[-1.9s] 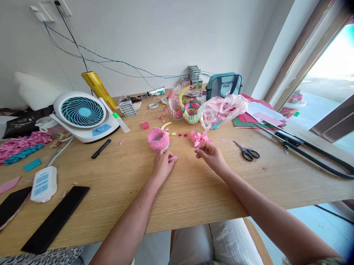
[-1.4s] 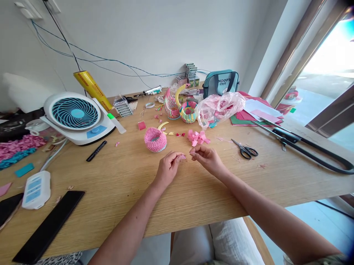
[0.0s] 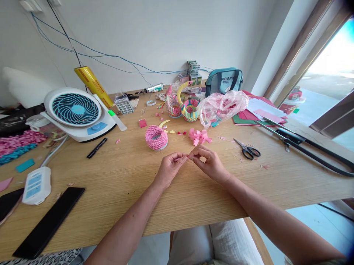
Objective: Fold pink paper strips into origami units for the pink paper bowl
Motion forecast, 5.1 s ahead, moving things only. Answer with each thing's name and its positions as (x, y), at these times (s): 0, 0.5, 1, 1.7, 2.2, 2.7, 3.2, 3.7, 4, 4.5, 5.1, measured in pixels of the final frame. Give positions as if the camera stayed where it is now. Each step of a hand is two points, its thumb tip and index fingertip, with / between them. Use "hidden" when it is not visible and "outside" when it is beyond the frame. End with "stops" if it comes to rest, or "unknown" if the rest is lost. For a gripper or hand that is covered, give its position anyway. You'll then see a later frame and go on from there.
folded pink paper strip: (186, 156) (186, 156) (186, 155) (186, 156) (185, 156) (185, 157) (186, 155) (177, 155) (171, 154) (161, 154) (161, 154)
pink paper piece: hidden hidden hidden hidden hidden hidden hidden (196, 139) (195, 141) (181, 152) (179, 156)
left hand: (188, 157)/(189, 157) (188, 156)/(189, 158) (185, 155)/(188, 157) (186, 155)/(189, 157) (187, 156)/(189, 159) (186, 157)/(186, 159) (184, 155)/(185, 158) (172, 153)/(173, 151) (174, 154)/(177, 153) (185, 156)/(184, 154) (183, 155)/(181, 159)
right hand: (191, 157)/(189, 159) (191, 155)/(191, 158) (192, 155)/(188, 156) (191, 156)/(191, 158) (190, 156)/(190, 159) (190, 156)/(188, 158) (191, 155)/(188, 154) (197, 143)/(196, 140) (196, 144)/(195, 145) (186, 153)/(189, 154) (180, 159)/(184, 162)

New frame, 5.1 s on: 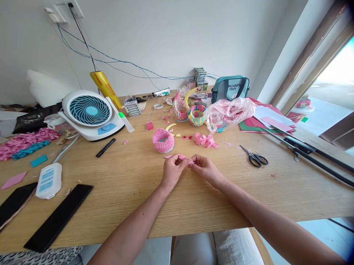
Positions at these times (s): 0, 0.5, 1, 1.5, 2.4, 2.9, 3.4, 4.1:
pink paper piece: (186, 159) (188, 157) (186, 158) (187, 157) (188, 158) (189, 157) (191, 165) (186, 163)
right hand: (187, 163)/(190, 165) (188, 161)/(191, 166) (193, 163)/(188, 162) (192, 156)/(195, 158) (193, 159)/(194, 153) (191, 158)/(193, 152) (191, 160)/(194, 163) (194, 165)/(187, 164)

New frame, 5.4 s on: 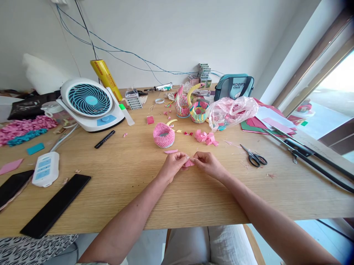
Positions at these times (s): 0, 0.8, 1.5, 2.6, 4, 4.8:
pink paper piece: (189, 162) (189, 154) (188, 152) (189, 154) (189, 156) (192, 159)
black-handled scissors: (254, 157) (254, 157) (254, 157) (202, 170) stops
right hand: (191, 159)/(195, 164) (192, 155)/(194, 156) (230, 151)/(229, 150) (203, 176)/(201, 177) (202, 176)/(202, 180) (202, 176)/(203, 180)

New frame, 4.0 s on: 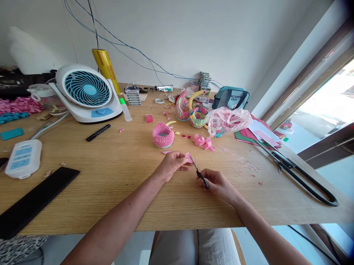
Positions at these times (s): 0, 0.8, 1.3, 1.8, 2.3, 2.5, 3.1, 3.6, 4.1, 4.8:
black-handled scissors: (200, 174) (200, 174) (204, 170) (238, 162) stops
right hand: (200, 179)/(198, 183) (200, 179)/(199, 183) (202, 174)/(203, 180) (240, 167)/(243, 167) (238, 162)/(241, 162) (208, 159)/(207, 159) (195, 160)/(195, 164) (194, 160)/(194, 164) stops

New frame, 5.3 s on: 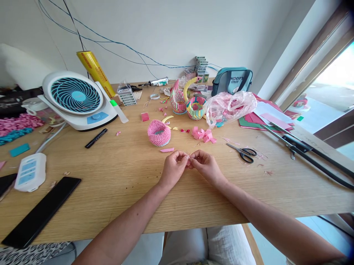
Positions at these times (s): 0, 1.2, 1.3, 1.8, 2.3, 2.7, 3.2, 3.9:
pink paper piece: (189, 160) (187, 154) stops
right hand: (188, 158)/(191, 160) (192, 155)/(192, 157) (193, 155)/(193, 157) (194, 154)/(195, 159) (194, 155)/(194, 157) (192, 155)/(192, 157) (192, 155)/(193, 158) (190, 157)/(192, 162)

